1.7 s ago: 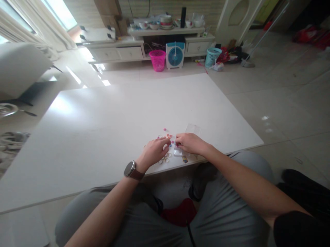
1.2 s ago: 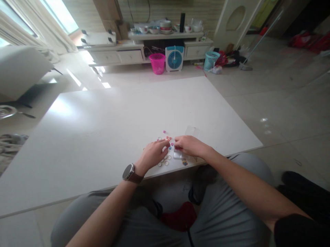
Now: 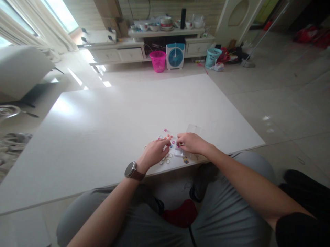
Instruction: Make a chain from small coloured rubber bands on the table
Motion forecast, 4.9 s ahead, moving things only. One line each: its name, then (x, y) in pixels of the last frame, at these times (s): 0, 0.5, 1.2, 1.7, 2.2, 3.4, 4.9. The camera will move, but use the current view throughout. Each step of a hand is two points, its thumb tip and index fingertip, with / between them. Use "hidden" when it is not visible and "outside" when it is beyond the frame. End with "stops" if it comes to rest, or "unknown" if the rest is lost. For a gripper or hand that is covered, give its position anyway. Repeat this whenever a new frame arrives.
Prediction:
right hand: (179, 147)/(178, 148) (177, 146)/(177, 148) (179, 147)/(179, 149) (181, 147)/(179, 150) (177, 147)/(179, 149) (180, 148)/(178, 151) (182, 156)/(171, 143)

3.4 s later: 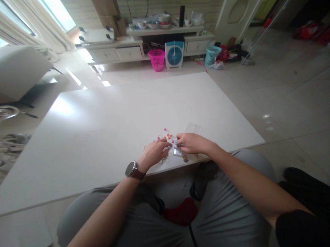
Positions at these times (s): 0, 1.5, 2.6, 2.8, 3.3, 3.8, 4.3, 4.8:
small green bead: hidden hidden (168, 144) (168, 143) (168, 144) (172, 141) (172, 140) (178, 142)
left hand: (168, 149)/(172, 148) (173, 148)/(176, 149) (163, 144)/(167, 144) (166, 146)/(170, 144) (165, 147)/(169, 147) (171, 145)/(174, 142) (171, 143)/(172, 139) (169, 139)/(171, 136)
right hand: (180, 147)/(178, 150) (182, 155)/(171, 142) (183, 155)/(175, 144) (183, 155)/(175, 144) (183, 155)/(175, 144) (175, 147)/(174, 142) (173, 142)/(172, 141) (179, 143)/(177, 143)

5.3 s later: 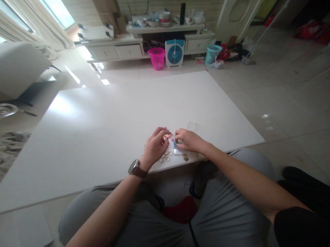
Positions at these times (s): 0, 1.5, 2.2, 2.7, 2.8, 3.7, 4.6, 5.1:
left hand: (167, 138)/(171, 136) (164, 142)/(168, 141) (164, 143)/(167, 143) (162, 140)/(164, 139) (161, 140)/(163, 138) (161, 141)/(164, 140) (164, 142)/(166, 143) (164, 142)/(167, 142)

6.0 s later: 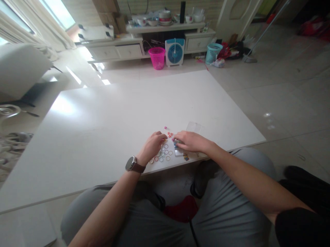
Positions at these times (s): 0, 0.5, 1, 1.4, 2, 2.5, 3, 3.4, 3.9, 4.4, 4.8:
right hand: (176, 145)/(173, 141) (176, 145)/(172, 141) (176, 147)/(171, 143) (175, 147)/(171, 144) (178, 142)/(177, 143) (180, 144)/(180, 146) (179, 145)/(180, 147) (178, 139)/(179, 141) (179, 145)/(180, 146) stops

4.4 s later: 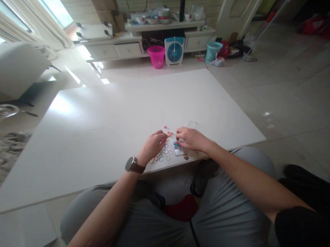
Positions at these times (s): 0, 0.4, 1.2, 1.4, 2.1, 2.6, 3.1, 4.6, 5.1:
small yellow-orange bead: (166, 140) (166, 139) (170, 139) (172, 140) (180, 135) (181, 137) (180, 141) hidden hidden
small pink bead: hidden hidden hidden hidden hidden hidden (164, 137) (174, 140) (180, 140)
left hand: (166, 140)/(170, 140) (167, 140)/(170, 140) (171, 139)/(174, 138) (173, 140)/(173, 137) (171, 148)/(177, 148) (171, 146)/(175, 147) (164, 139)/(170, 136) (170, 140)/(173, 133) (168, 138)/(172, 134)
right hand: (178, 142)/(179, 143) (179, 143)/(179, 146) (175, 143)/(170, 138) (174, 141)/(170, 141) (181, 136)/(180, 136) (182, 137)/(180, 137) (183, 142)/(181, 143) (175, 140)/(172, 138) (181, 140)/(180, 143)

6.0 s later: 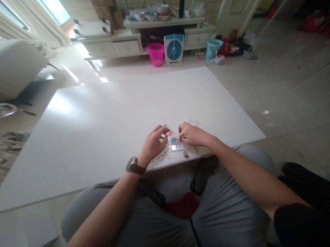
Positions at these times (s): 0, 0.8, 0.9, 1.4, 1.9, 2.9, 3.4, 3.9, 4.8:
small coral bead: hidden (164, 136) (164, 136) (171, 135) (173, 136) (178, 139) stops
left hand: (165, 136)/(170, 133) (164, 137)/(166, 138) (165, 137)/(166, 137) (173, 136)/(171, 135) (174, 137)/(171, 136) (167, 137)/(169, 135) stops
right hand: (183, 139)/(180, 143) (181, 136)/(180, 139) (181, 135)/(179, 138) (174, 137)/(172, 138) (175, 137)/(172, 137) (180, 139)/(178, 139) (180, 138)/(180, 138) stops

